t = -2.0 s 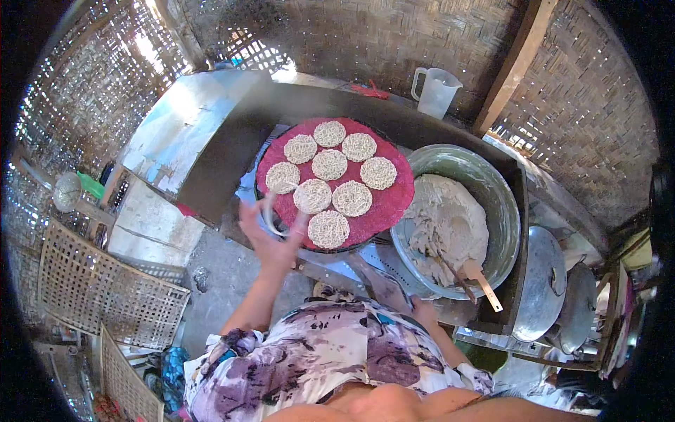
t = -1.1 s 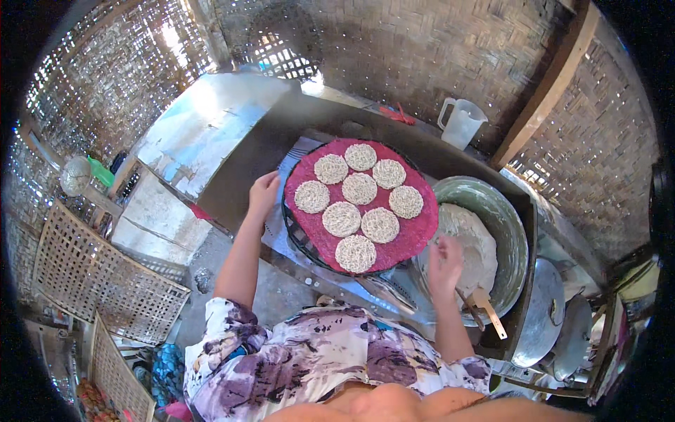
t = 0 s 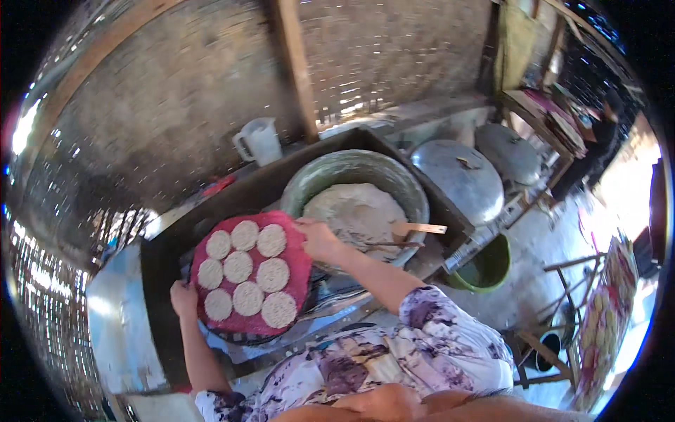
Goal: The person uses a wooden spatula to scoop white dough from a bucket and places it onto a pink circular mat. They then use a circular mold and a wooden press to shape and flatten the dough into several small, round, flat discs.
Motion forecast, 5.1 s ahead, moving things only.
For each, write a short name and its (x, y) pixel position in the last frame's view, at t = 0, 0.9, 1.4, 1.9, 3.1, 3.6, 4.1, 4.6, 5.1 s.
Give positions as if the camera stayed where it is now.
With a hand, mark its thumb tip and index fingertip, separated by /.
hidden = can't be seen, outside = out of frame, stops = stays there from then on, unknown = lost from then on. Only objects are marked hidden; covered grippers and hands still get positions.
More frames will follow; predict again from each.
pink mat with dough discs: (250, 272) (253, 274) (228, 271) (129, 318) (106, 304) (98, 308) stops
round pink mat: (184, 387) (184, 387) (184, 387) (184, 387) (184, 387) (184, 387) (184, 387) (183, 378) (163, 394)
left hand: (193, 283)/(186, 284) (197, 280)/(195, 284) (167, 269)/(165, 269) (100, 319)/(101, 320) (95, 319)/(95, 321) (90, 331)/(86, 331) (156, 403)/(159, 402) (197, 370)/(202, 375) (171, 397)/(171, 391)
right hand: (302, 245)/(291, 223) (309, 240)/(300, 221) (289, 216)/(270, 193) (152, 261)/(142, 245) (126, 267)/(122, 257) (120, 264)/(121, 250) (102, 303)/(101, 299) (254, 393)/(241, 384) (322, 390)/(313, 380)

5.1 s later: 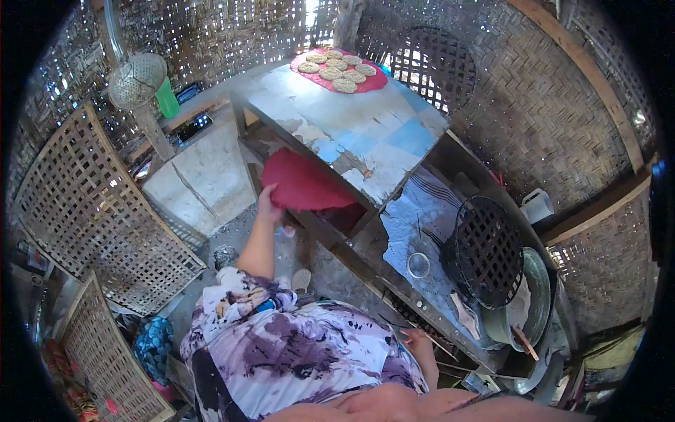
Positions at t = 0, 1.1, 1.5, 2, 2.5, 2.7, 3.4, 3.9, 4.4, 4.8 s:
round pink mat: (306, 183) (447, 210) (527, 218) (492, 243) (488, 248) (483, 245) (483, 245) (485, 250) (485, 246) (491, 249)
white ring mold: (419, 265) (419, 265) (419, 265) (419, 265) (419, 265) (414, 261) (421, 264) (471, 228) (466, 217) (467, 221)
left hand: (275, 183)/(280, 180) (463, 133)/(439, 120) (508, 169)/(507, 158) (453, 220)/(441, 213) (440, 216)/(432, 206) (409, 249)/(405, 241) (413, 260)/(413, 259) (455, 217)/(456, 211) (452, 209)/(451, 204) (452, 212)/(452, 206)
right hand: (399, 344)/(404, 332) (482, 248)/(485, 239) (550, 285)/(556, 278) (488, 294)/(489, 290) (488, 303)/(491, 298) (479, 324)/(488, 318) (488, 318)/(488, 319) (501, 290)/(505, 298) (502, 288)/(507, 294) (511, 280)/(517, 285)

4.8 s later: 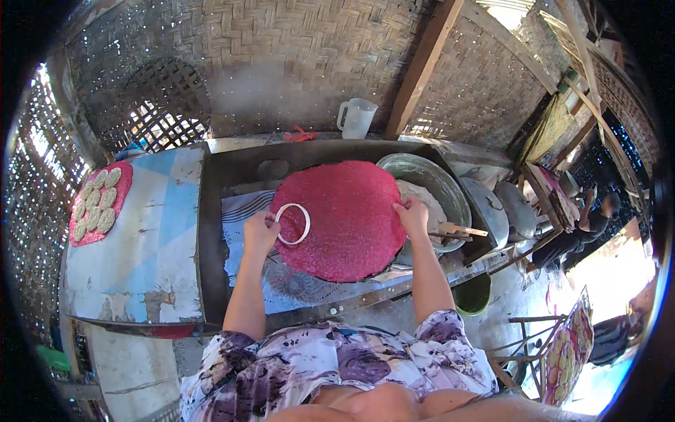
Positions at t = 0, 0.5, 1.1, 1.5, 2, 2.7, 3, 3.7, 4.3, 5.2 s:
white ring mold: (292, 224) (291, 225) (315, 225) (340, 244) (340, 244) (349, 241) stops
wooden press body with metal cylinder: (390, 276) (390, 276) (390, 276) (379, 277) (405, 297) (437, 224) (487, 211) (474, 179) (409, 182) (391, 202)
wooden press plunger with white piston: (390, 274) (390, 274) (390, 274) (380, 274) (406, 295) (445, 228) (540, 198) (524, 186) (443, 194) (428, 221)
long dark wooden spatula: (448, 236) (448, 236) (448, 236) (448, 236) (448, 236) (448, 236) (448, 236) (448, 236) (437, 229) (433, 229)
left hand: (275, 225)/(271, 218) (275, 227)/(269, 222) (296, 226)/(291, 219) (321, 238)/(319, 234) (324, 237)/(320, 230) (426, 236)/(424, 226) (455, 202)/(457, 196) (459, 191)/(457, 165) (428, 190)/(413, 172) (414, 214)/(405, 197)
right hand: (393, 209)/(404, 206) (398, 212)/(411, 205) (402, 242)/(406, 240) (393, 286)/(395, 265) (423, 313)/(429, 299) (446, 246)/(439, 250) (494, 194)/(509, 182) (520, 196)/(522, 197) (445, 233)/(447, 232) (441, 232)/(437, 230)

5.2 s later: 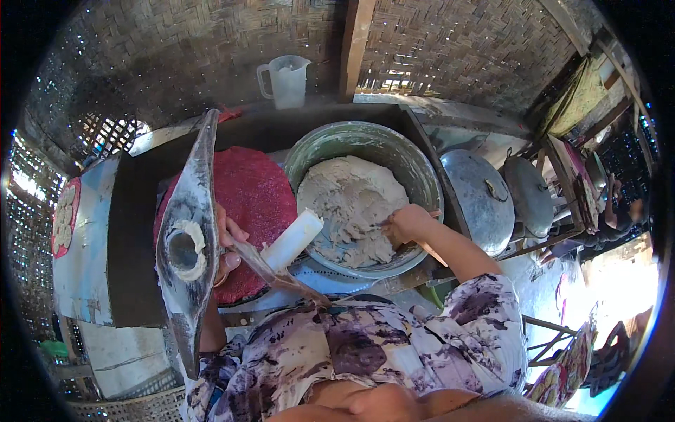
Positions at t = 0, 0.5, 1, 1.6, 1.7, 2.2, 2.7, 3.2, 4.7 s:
wooden press body with metal cylinder: (187, 250) (198, 242) (202, 244) (275, 202) (301, 197) (337, 197) (321, 193) (323, 181) (315, 145)
wooden press plunger with white piston: (274, 269) (278, 264) (273, 269) (294, 253) (310, 241) (311, 244) (316, 235) (323, 237) (335, 198)
long dark wooden spatula: (392, 225) (403, 205) (398, 229) (400, 217) (419, 205) (407, 172) (421, 162) (416, 174) (403, 184)
left hand: (245, 259)/(226, 233) (257, 248)/(237, 220) (255, 249)/(241, 218) (291, 204)/(289, 179) (312, 209)/(310, 181) (340, 205)/(340, 187) (327, 191)/(325, 169) (335, 179)/(337, 166) (306, 136)/(321, 133)
right hand: (402, 231)/(399, 227) (413, 211)/(409, 208) (404, 239)/(403, 233) (431, 226)/(423, 217) (446, 219)/(437, 205) (408, 185)/(400, 172) (453, 170)/(454, 154) (425, 189)/(419, 175) (406, 196)/(414, 186)

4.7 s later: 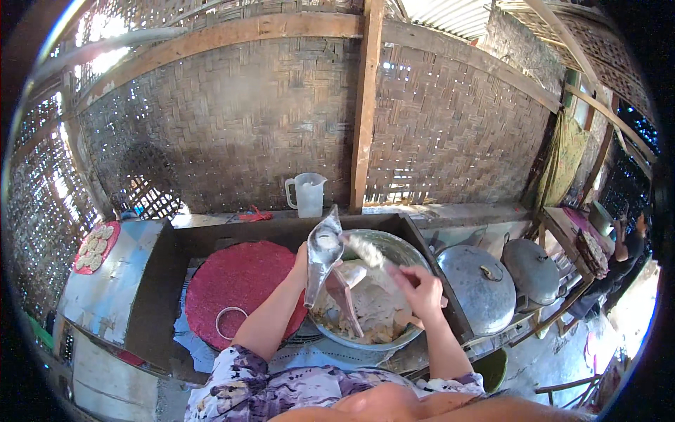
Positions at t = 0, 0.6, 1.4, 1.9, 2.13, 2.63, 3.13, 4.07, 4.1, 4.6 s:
wooden press body with metal cylinder: (326, 245) (336, 256) (325, 245) (280, 232) (245, 238) (253, 319) (228, 317) (219, 313) (218, 311) (237, 311)
wooden press plunger with white piston: (341, 287) (347, 294) (343, 287) (326, 279) (303, 298) (336, 309) (229, 304) (235, 279) (236, 278) (246, 288)
long dark wooden spatula: (390, 269) (388, 264) (392, 270) (411, 278) (399, 312) hidden hidden hidden hidden hidden
left hand: (319, 237)/(331, 235) (331, 243)/(342, 241) (331, 237)/(335, 229) (312, 244)/(307, 223) (262, 259)/(260, 245) (269, 334)/(271, 298) (245, 340)/(238, 311) (168, 273)/(188, 211) (171, 271)/(188, 216) (179, 267)/(195, 261)
right hand: (394, 279)/(401, 272) (395, 273)/(401, 265) (400, 284)/(405, 277) (417, 286)/(425, 282) (374, 310)/(382, 294) (374, 289)/(311, 286) (248, 354)/(231, 304) (269, 291)/(265, 328) (268, 288)/(263, 326) (269, 294)/(278, 318)

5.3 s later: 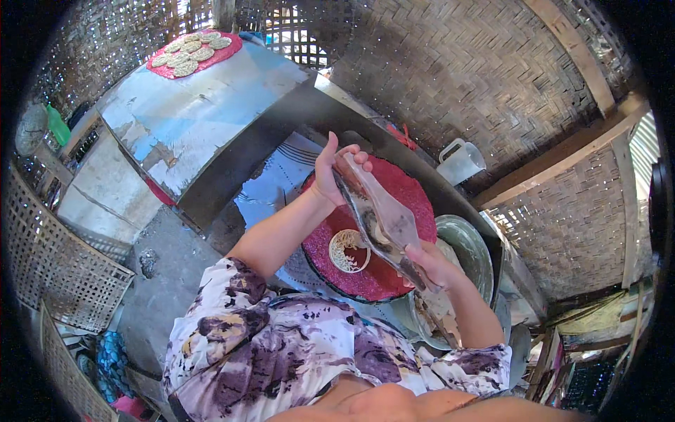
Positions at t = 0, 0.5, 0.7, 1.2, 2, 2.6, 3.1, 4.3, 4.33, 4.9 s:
white ring mold: (349, 251) (349, 251) (349, 251) (349, 251) (345, 254) (327, 213) stops
wooden press body with metal cylinder: (369, 226) (357, 246) (357, 241) (391, 234) (242, 204) (252, 199) (270, 196) (335, 204) (335, 203) (357, 198)
wooden press plunger with white piston: (392, 218) (377, 239) (376, 231) (412, 226) (219, 191) (225, 192) (275, 186) (351, 194) (351, 194) (373, 194)
left hand: (328, 133)/(351, 151) (313, 149)/(334, 172) (310, 139)/(332, 164) (346, 162)/(373, 174) (267, 192)/(253, 196) (277, 201)/(268, 192) (287, 197)/(279, 170) (285, 102)/(316, 113) (286, 100)/(316, 112) (310, 106)/(345, 120)
right hand: (408, 247)/(396, 253) (390, 269)/(384, 272) (387, 261)/(383, 263) (421, 264)/(412, 252) (368, 246)/(372, 248) (348, 206)/(354, 208) (348, 213)/(345, 210) (370, 212)/(364, 237) (370, 211)/(364, 235) (390, 218)/(388, 236)

